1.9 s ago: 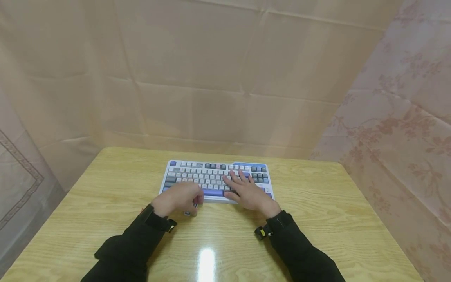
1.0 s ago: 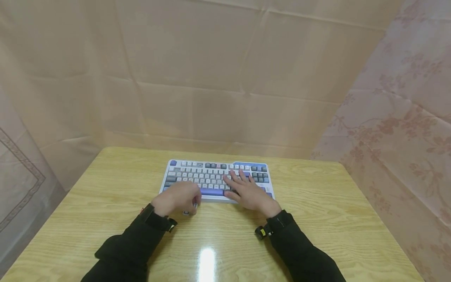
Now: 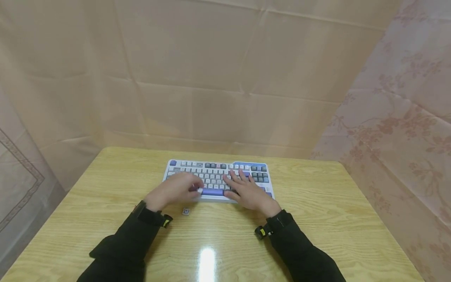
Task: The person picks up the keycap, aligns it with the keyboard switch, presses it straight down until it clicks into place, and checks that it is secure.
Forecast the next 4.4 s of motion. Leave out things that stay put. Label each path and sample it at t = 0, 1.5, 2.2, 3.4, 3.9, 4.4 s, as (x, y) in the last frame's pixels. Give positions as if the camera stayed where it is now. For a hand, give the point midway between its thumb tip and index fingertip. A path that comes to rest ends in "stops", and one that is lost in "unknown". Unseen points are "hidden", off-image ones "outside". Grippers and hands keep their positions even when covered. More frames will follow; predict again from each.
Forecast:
small white keycap: (200, 190) (193, 181) (192, 181) (197, 162) (198, 162) hidden
left hand: (204, 192) (198, 184) (196, 183) (203, 163) stops

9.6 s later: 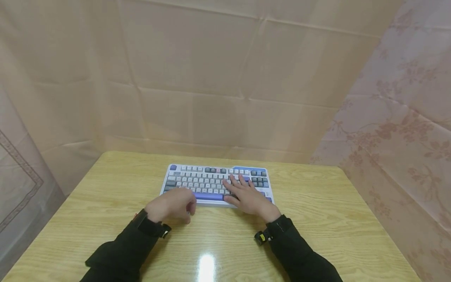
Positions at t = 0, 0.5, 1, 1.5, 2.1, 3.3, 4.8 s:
small gray keycap: hidden (191, 210) (195, 203) (194, 194) (190, 189) (184, 183) (175, 176)
left hand: (192, 218) (193, 214) (199, 206) (198, 195) (193, 190) (191, 185) (182, 177)

